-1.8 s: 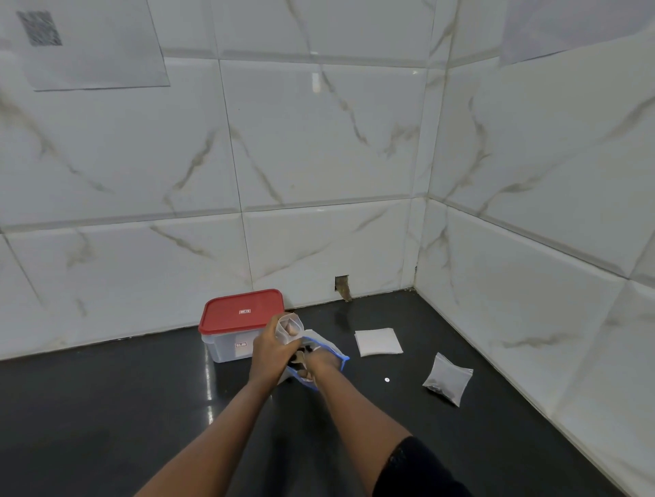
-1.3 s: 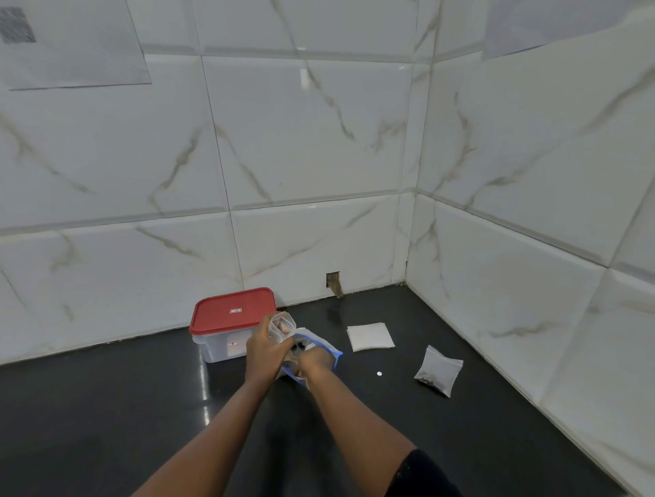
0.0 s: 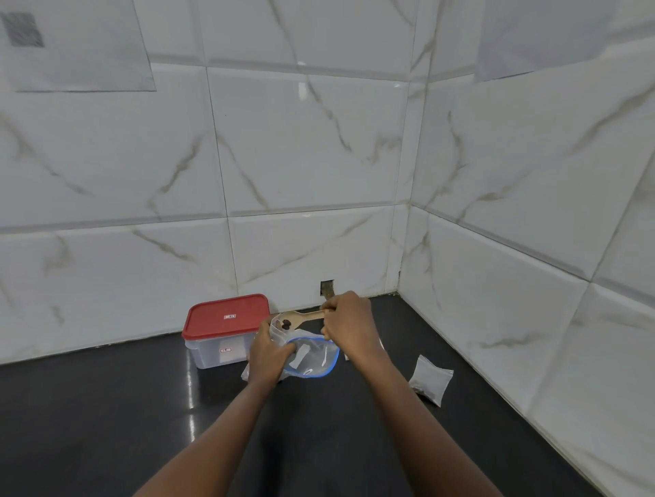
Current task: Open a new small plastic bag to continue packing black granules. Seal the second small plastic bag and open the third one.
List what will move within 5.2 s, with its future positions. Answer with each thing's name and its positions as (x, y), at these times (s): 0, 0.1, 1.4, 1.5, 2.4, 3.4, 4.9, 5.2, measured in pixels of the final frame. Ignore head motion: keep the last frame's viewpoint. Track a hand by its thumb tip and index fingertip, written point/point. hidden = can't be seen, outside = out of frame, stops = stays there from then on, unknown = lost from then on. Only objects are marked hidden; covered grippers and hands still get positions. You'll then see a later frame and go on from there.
large clear bag with blue zipper: (305, 357) (305, 356) (287, 375) stops
small wooden spoon: (304, 317) (302, 318) (331, 398) stops
small clear plastic bag: (279, 329) (279, 329) (341, 347) (344, 352) (368, 367) (424, 399) (432, 386) (432, 386)
small clear plastic bag: (363, 344) (363, 344) (363, 344) (363, 344) (363, 344) (363, 344) (360, 318) (361, 318)
left hand: (301, 342)/(279, 320) (300, 341)/(279, 321) (334, 327)/(342, 327) (334, 329)/(340, 327) (362, 339)/(365, 340) (418, 371)/(420, 372) (366, 313)/(366, 327) (367, 315)/(371, 326)
right hand: (338, 312)/(325, 313) (332, 312)/(319, 306) (345, 343)/(343, 346) (356, 340)/(353, 341) (378, 347)/(374, 348) (442, 388)/(437, 384) (368, 326)/(365, 324) (365, 324)/(368, 322)

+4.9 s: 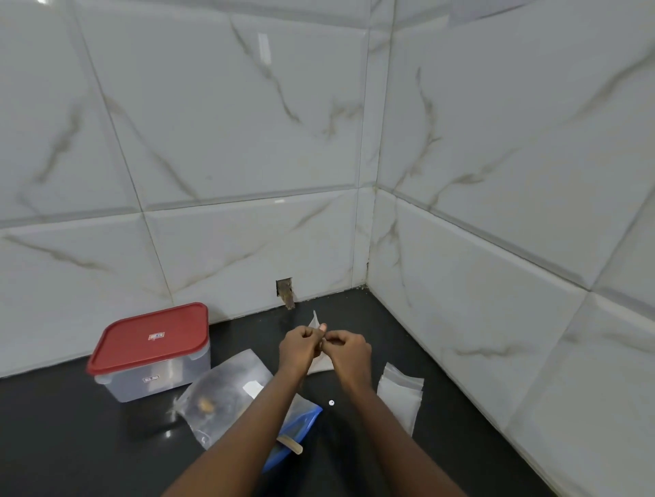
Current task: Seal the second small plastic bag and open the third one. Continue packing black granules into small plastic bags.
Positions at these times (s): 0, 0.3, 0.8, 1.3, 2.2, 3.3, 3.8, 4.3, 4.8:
large clear bag with blue zipper: (233, 398) (233, 398) (233, 398) (233, 398) (233, 398) (231, 383) (235, 378) (238, 386) (241, 388)
small wooden spoon: (286, 442) (286, 442) (286, 442) (286, 442) (286, 442) hidden hidden (195, 427) (200, 430)
small clear plastic bag: (315, 330) (313, 335) (310, 369) (304, 379) (304, 381) (201, 367) (196, 367) (187, 389) (187, 376)
left hand: (323, 324)/(323, 340) (322, 330)/(327, 343) (311, 349)/(315, 366) (315, 355)/(299, 376) (324, 403)/(317, 364) (222, 384)/(210, 351) (191, 385)/(200, 360) (199, 389)/(196, 379) (210, 394)/(191, 364)
right hand: (325, 340)/(322, 337) (318, 343)/(322, 340) (324, 358)/(318, 355) (318, 371)/(313, 365) (303, 385)/(304, 369) (232, 408)/(230, 396) (240, 394)/(242, 383) (224, 406)/(212, 421) (215, 422)/(213, 414)

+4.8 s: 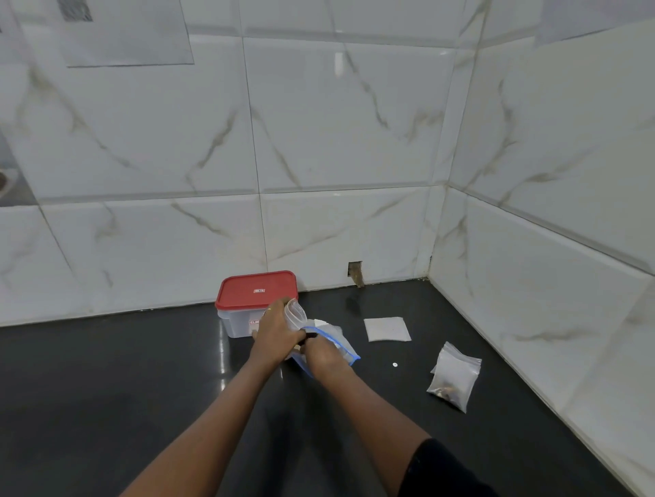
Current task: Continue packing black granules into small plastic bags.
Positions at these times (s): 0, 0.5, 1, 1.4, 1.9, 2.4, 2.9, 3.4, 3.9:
large clear bag with blue zipper: (323, 338) (329, 339) (326, 337) (325, 336) (324, 332) (324, 323) (330, 328) (331, 335) (332, 334)
small wooden spoon: (308, 348) (314, 349) (312, 346) (305, 340) (305, 333) (310, 331) (348, 322) (335, 297) (327, 291)
small clear plastic bag: (295, 314) (308, 310) (301, 309) (299, 309) (298, 306) (300, 301) (302, 300) (308, 310) (306, 308)
left hand: (310, 329)/(296, 306) (315, 325)/(309, 301) (314, 321)/(306, 303) (312, 322)/(305, 303) (312, 316)/(302, 299) (309, 312)/(300, 297) (317, 313)/(303, 293) (324, 327)/(309, 302) (324, 322)/(307, 303)
right hand: (308, 354)/(305, 350) (323, 336)/(332, 339) (309, 334)/(310, 335) (315, 331)/(306, 330) (305, 328)/(303, 325) (328, 327)/(319, 316) (379, 321)/(367, 324) (365, 287)/(358, 292) (358, 288)/(342, 279)

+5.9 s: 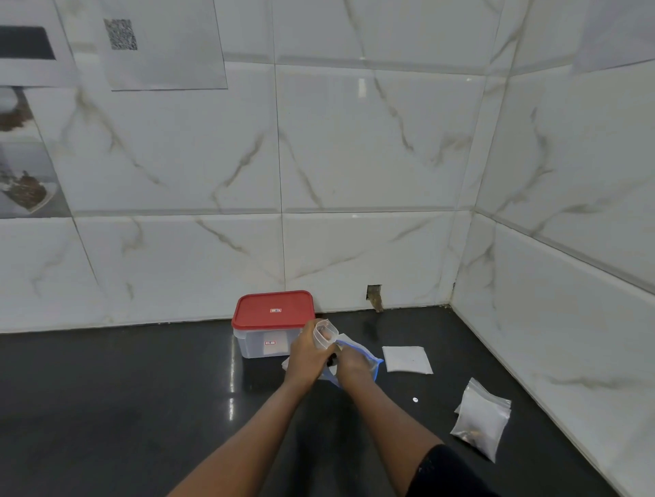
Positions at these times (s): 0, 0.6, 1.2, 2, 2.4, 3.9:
small wooden spoon: hidden hidden (326, 363) hidden hidden (347, 321)
right hand: (343, 347)/(344, 344) (335, 356)/(334, 347) (325, 350)/(325, 355) (332, 350)/(343, 350) (351, 367)/(343, 350) (375, 321)/(358, 306)

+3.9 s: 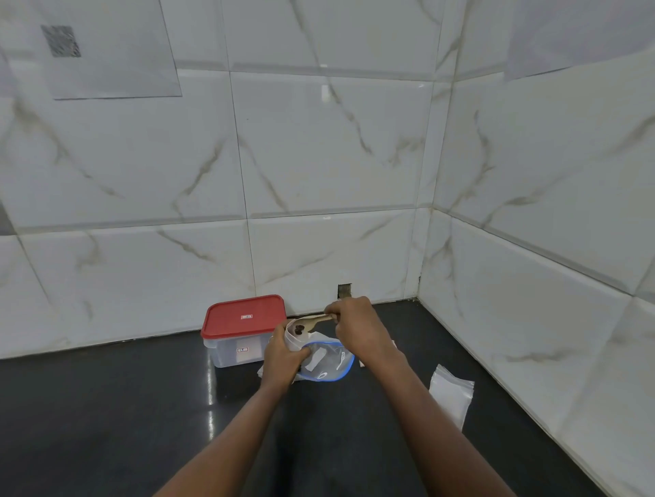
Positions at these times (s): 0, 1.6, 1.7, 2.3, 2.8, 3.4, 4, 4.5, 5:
small wooden spoon: (315, 320) hidden hidden (292, 373) (292, 369) (316, 360) (348, 341) (316, 328) (334, 332)
small clear plastic bag: (296, 335) (289, 340) (288, 342) (284, 341) (283, 338) (287, 331) (291, 333) (295, 337) (291, 333)
left hand: (312, 347)/(296, 325) (303, 346)/(296, 331) (303, 347)/(296, 332) (298, 349)/(293, 331) (299, 346)/(292, 328) (301, 339)/(293, 322) (310, 343)/(294, 324) (314, 349)/(296, 324) (306, 344)/(293, 325)

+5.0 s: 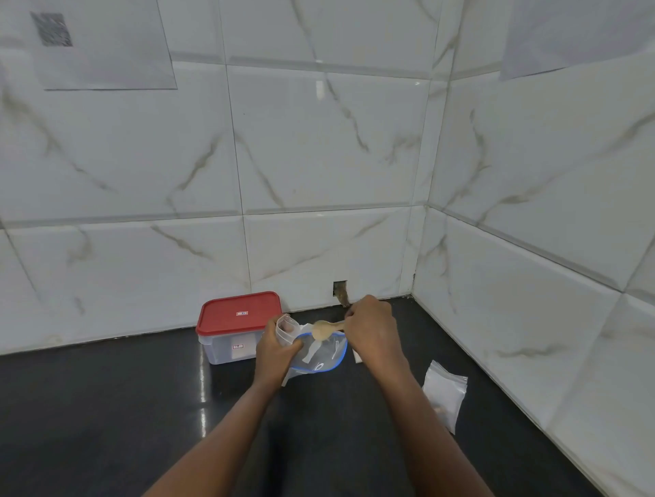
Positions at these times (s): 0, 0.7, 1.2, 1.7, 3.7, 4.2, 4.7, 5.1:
small wooden spoon: (331, 328) hidden hidden hidden hidden (308, 345) (342, 342) (321, 320)
right hand: (360, 317)/(352, 316) (303, 341)/(296, 342) unknown

